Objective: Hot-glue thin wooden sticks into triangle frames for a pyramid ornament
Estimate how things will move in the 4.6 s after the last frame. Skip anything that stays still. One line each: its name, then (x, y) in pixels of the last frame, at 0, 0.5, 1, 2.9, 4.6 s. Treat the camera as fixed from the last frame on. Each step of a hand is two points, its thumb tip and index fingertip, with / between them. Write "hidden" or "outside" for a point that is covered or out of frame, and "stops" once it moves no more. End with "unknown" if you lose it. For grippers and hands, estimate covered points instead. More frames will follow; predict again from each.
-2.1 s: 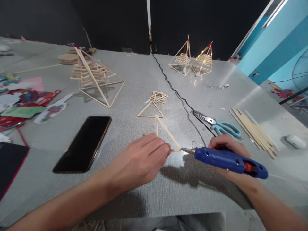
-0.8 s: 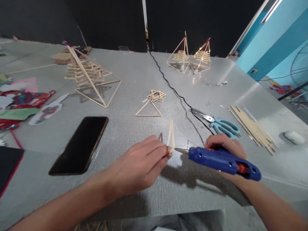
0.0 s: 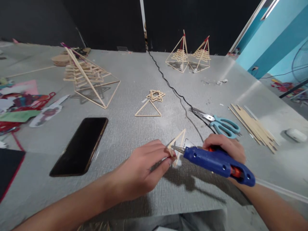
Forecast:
blue hot glue gun: (213, 162) (210, 163) (210, 163) (215, 139) hidden
wooden stick triangle frame: (176, 148) (183, 151) (184, 152) (170, 161) (189, 172)
left hand: (170, 157)/(176, 166) (171, 158)/(177, 168) (172, 159)/(176, 172) (173, 155)/(169, 168) (185, 165)/(178, 180)
right hand: (206, 146)/(205, 152) (205, 147)/(204, 153) (207, 146)/(203, 154) (198, 139)/(206, 140) unknown

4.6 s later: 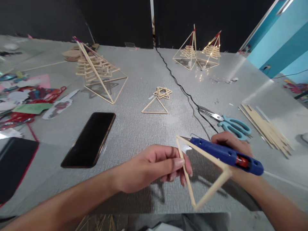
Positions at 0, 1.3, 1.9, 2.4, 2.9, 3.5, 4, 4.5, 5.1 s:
blue hot glue gun: hidden (219, 156) (221, 156) (219, 155) (224, 155) (221, 156) (224, 141) (226, 148) (228, 157)
wooden stick triangle frame: (201, 172) (204, 172) (206, 169) (201, 172) (177, 178) (176, 183) (193, 199) (184, 149) (179, 141)
left hand: (197, 164)/(188, 180) (196, 162)/(189, 178) (197, 162)/(191, 176) (197, 161)/(189, 179) (188, 164)/(182, 183) (187, 168)/(179, 186) (191, 171)/(177, 188) (166, 150)/(173, 150) (164, 144)/(170, 139)

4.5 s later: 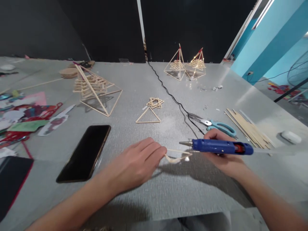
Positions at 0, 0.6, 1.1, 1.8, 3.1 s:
blue hot glue gun: (211, 150) (213, 158) (214, 159) (213, 159) (212, 154)
wooden stick triangle frame: (174, 154) (169, 147) (168, 146) (169, 144) (172, 152)
left hand: (157, 156)/(165, 156) (154, 151)/(161, 146) (154, 150)/(161, 146) (155, 149)/(161, 146) (163, 152)/(161, 166)

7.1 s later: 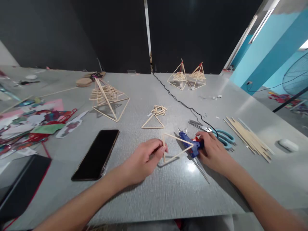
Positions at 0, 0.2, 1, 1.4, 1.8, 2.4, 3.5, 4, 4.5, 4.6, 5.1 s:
wooden stick triangle frame: (174, 148) (174, 151) (181, 172) (183, 164) (182, 163) (186, 175) stops
left hand: (166, 146)/(163, 158) (166, 151)/(162, 161) (176, 176)/(176, 181) (175, 174)/(171, 182) (177, 172)/(174, 178) (177, 175)/(175, 186) (180, 174)/(187, 179) (180, 175)/(185, 182) (182, 176)/(186, 182) (181, 176)/(185, 183) (183, 177)/(185, 186)
right hand: (201, 148)/(196, 138) (204, 145)/(195, 138) (184, 173)/(183, 164) (186, 170)/(180, 166) (192, 170)/(184, 172) (215, 151)/(206, 155) (185, 178)/(184, 176) (185, 177)/(183, 177) (186, 174)/(182, 171) (186, 175)/(182, 174) (187, 176)/(185, 178)

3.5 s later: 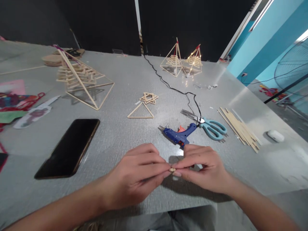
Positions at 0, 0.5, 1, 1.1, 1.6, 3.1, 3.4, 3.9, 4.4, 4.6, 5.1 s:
wooden stick triangle frame: (172, 169) (172, 170) (172, 169) (172, 170) (172, 171) (174, 127) (174, 128) (173, 128) (177, 126) (171, 137) (162, 148)
left hand: (167, 169)/(173, 175) (166, 170)/(172, 178) (168, 171)/(173, 178) (168, 172)/(172, 179) (169, 172)/(171, 182) (159, 146)/(160, 143) (160, 144)/(159, 148) (158, 144)/(155, 155) (158, 146)/(162, 146) (153, 139)/(155, 133) (148, 135)/(150, 132)
right hand: (172, 173)/(171, 172) (172, 172)/(169, 173) (173, 169)/(168, 166) (174, 170)/(168, 170) (174, 171)/(171, 174) (195, 136)/(189, 140) (196, 135)/(189, 138) (196, 133)/(191, 138) (201, 131)/(195, 137) (195, 137)/(192, 144) (185, 147)/(183, 151)

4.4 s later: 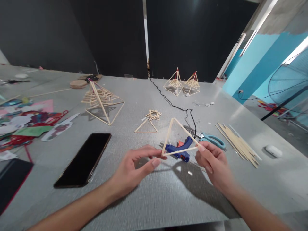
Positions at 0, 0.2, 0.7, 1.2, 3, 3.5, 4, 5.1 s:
wooden stick triangle frame: (179, 140) (173, 150) (166, 160) (165, 161) (139, 169) stops
left hand: (162, 157)/(166, 157) (158, 151)/(160, 146) (155, 147)/(156, 145) (153, 149)/(155, 154) (52, 210)/(77, 225) unknown
right hand: (198, 145)/(194, 150) (194, 150)/(192, 157) (185, 159)/(184, 163) (184, 159)/(184, 164) (199, 151)/(190, 145) (190, 142)/(181, 137) (191, 140)/(187, 137) (186, 139)/(181, 134)

